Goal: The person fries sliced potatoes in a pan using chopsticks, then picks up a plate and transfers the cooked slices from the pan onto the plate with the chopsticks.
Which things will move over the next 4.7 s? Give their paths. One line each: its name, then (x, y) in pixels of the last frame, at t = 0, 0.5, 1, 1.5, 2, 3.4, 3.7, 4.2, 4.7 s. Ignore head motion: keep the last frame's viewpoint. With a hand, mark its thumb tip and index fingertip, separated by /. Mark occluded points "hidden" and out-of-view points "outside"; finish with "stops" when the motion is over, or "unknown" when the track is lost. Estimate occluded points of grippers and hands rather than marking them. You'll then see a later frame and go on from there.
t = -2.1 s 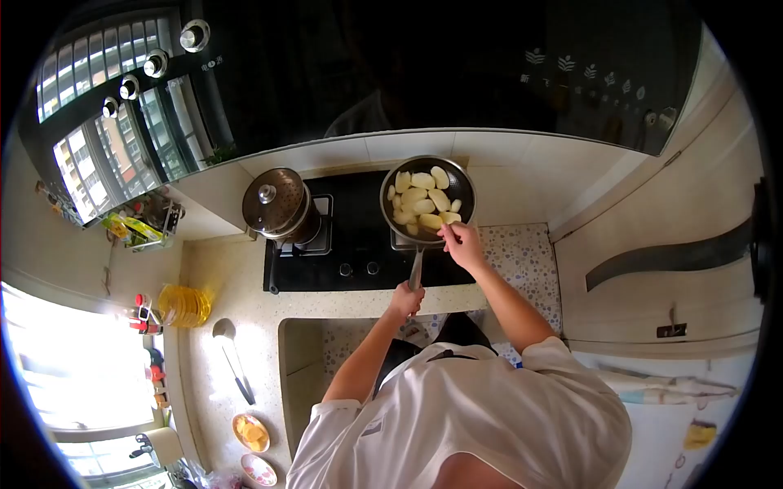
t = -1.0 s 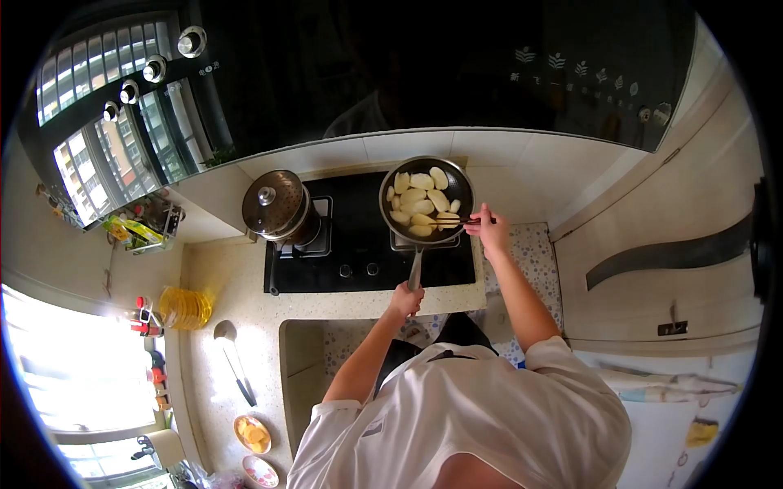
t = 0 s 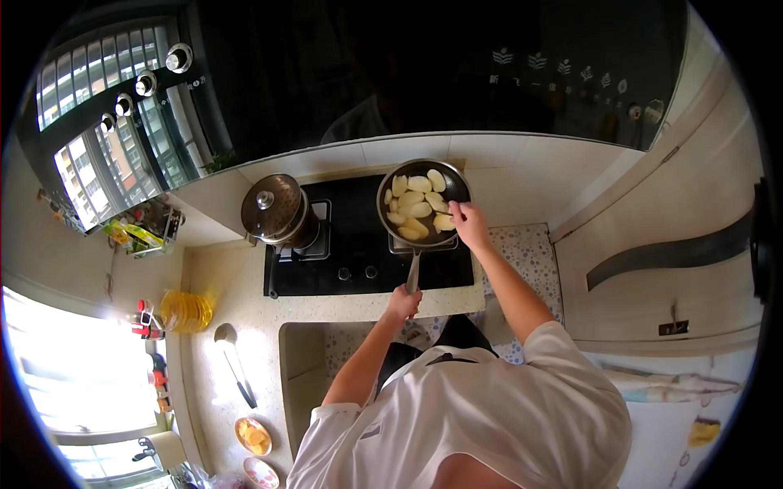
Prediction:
dark wooden chopsticks: (453, 213) (482, 205) (451, 217) (463, 206) (474, 208) (455, 210) (456, 207) (456, 210) (469, 199)
right hand: (451, 204)/(457, 213) (512, 196)/(496, 204) (456, 206)/(457, 215) (490, 192)/(476, 204) (495, 198)/(482, 208) (461, 201)/(466, 214) (457, 199)/(462, 211) (463, 201)/(464, 211) (481, 183)/(475, 197)

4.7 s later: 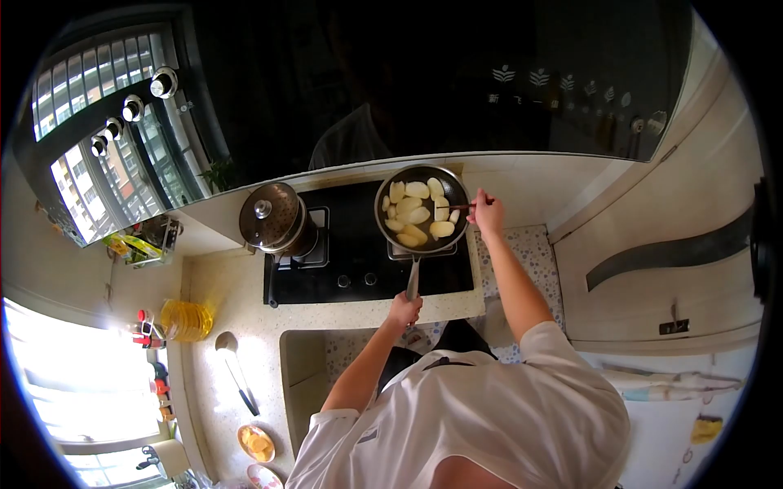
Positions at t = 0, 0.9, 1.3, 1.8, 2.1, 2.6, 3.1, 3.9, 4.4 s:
dark wooden chopsticks: (467, 205) (454, 210) (454, 210) (465, 216) (464, 205) (471, 213) (438, 221) (454, 207) (455, 211)
right hand: (480, 189)/(473, 203) (469, 196)/(464, 209) (466, 196)/(463, 208) (480, 198)/(473, 211) (479, 192)/(472, 204) (468, 203)/(469, 213) (440, 226)/(446, 227) (463, 188)/(460, 199) (470, 195)/(466, 207)

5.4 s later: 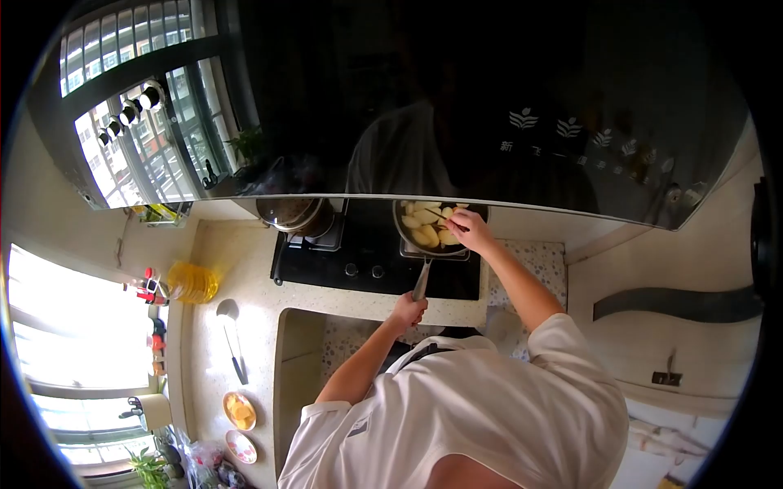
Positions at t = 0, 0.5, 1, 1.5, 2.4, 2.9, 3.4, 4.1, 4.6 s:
dark wooden chopsticks: (445, 218) (451, 219) (442, 207) (437, 212) (467, 212) (466, 212) (485, 220) (486, 220) (481, 232)
right hand: (446, 223)/(451, 223) (450, 221)/(455, 223) (460, 194)/(457, 201) (456, 200)/(457, 202) (479, 186)/(472, 190) (478, 199)/(471, 208) (493, 207)/(488, 216) (501, 199)/(493, 215) (490, 218)/(486, 231)

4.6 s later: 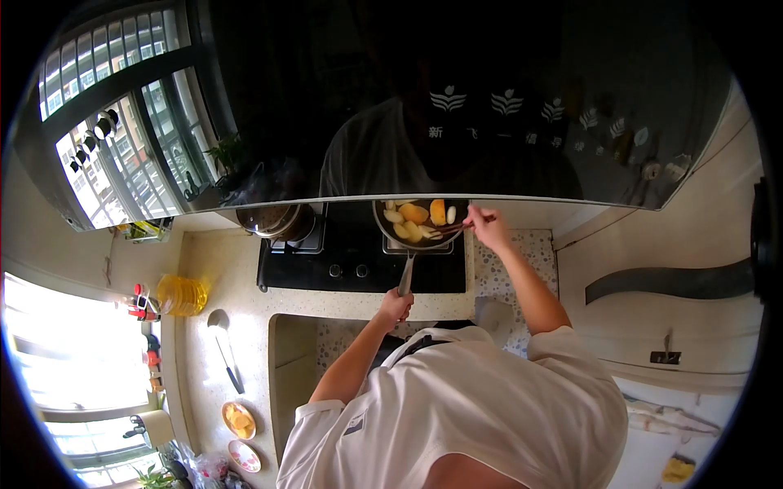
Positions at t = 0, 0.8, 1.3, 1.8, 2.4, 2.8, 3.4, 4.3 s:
dark wooden chopsticks: (462, 225) (474, 214) (472, 217) (475, 212) hidden hidden hidden (442, 203)
right hand: (470, 210)/(467, 223) (490, 203)/(481, 213) (486, 207)/(478, 215) (491, 203)/(483, 210) (439, 196)/(440, 191) (433, 188)/(435, 190) (484, 177)/(476, 179) (465, 189)/(451, 199)

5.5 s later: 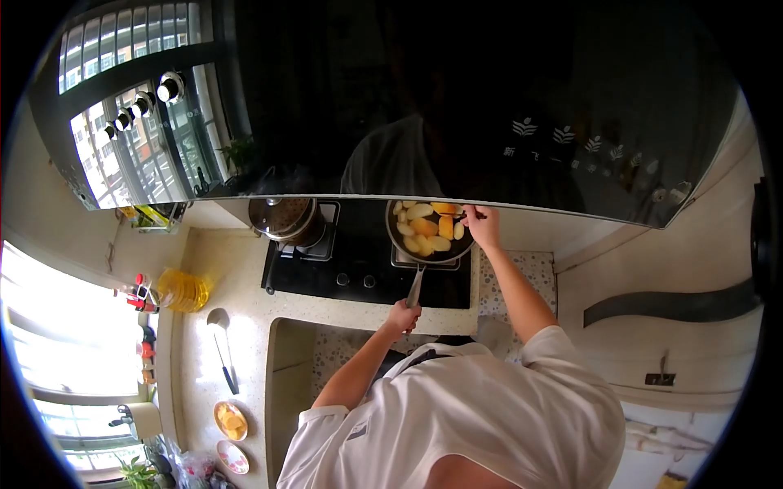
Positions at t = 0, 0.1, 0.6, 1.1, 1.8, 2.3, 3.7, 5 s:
dark wooden chopsticks: (466, 214) (460, 209) (434, 216) (440, 213) (447, 210) (462, 211) (474, 220) (428, 215)
right hand: (465, 206)/(462, 208) (453, 207)/(453, 208) (435, 212)/(436, 210) (448, 189)/(448, 196) (439, 207)/(442, 211) (484, 195)/(482, 201) (494, 207)/(487, 216) (424, 210)/(433, 219)

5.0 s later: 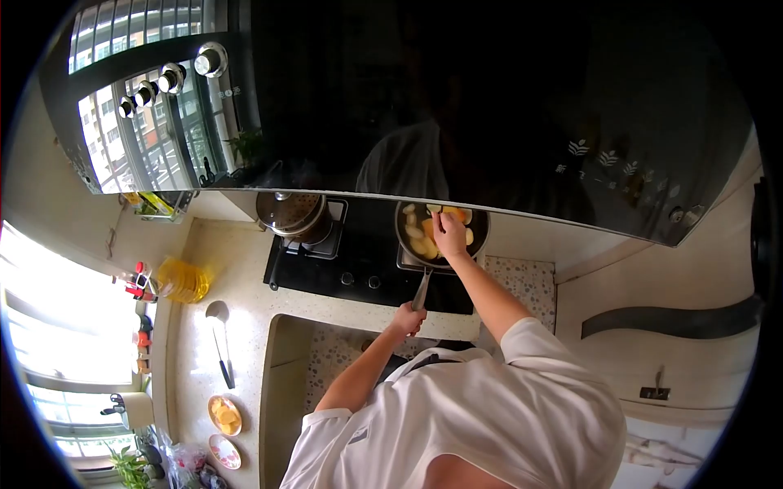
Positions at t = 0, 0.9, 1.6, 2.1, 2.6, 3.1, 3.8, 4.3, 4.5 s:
dark wooden chopsticks: (439, 219) (472, 215) (453, 215) (445, 234) (454, 227) (454, 227) (454, 226) (446, 234) (440, 237)
right hand: (436, 214)/(444, 223) (481, 207)/(477, 211) (468, 205)/(462, 211) (443, 230)/(443, 237) (474, 212)/(464, 225) (467, 210)/(461, 223) (465, 216)/(462, 225) (450, 227)/(449, 236) (438, 231)/(441, 238)

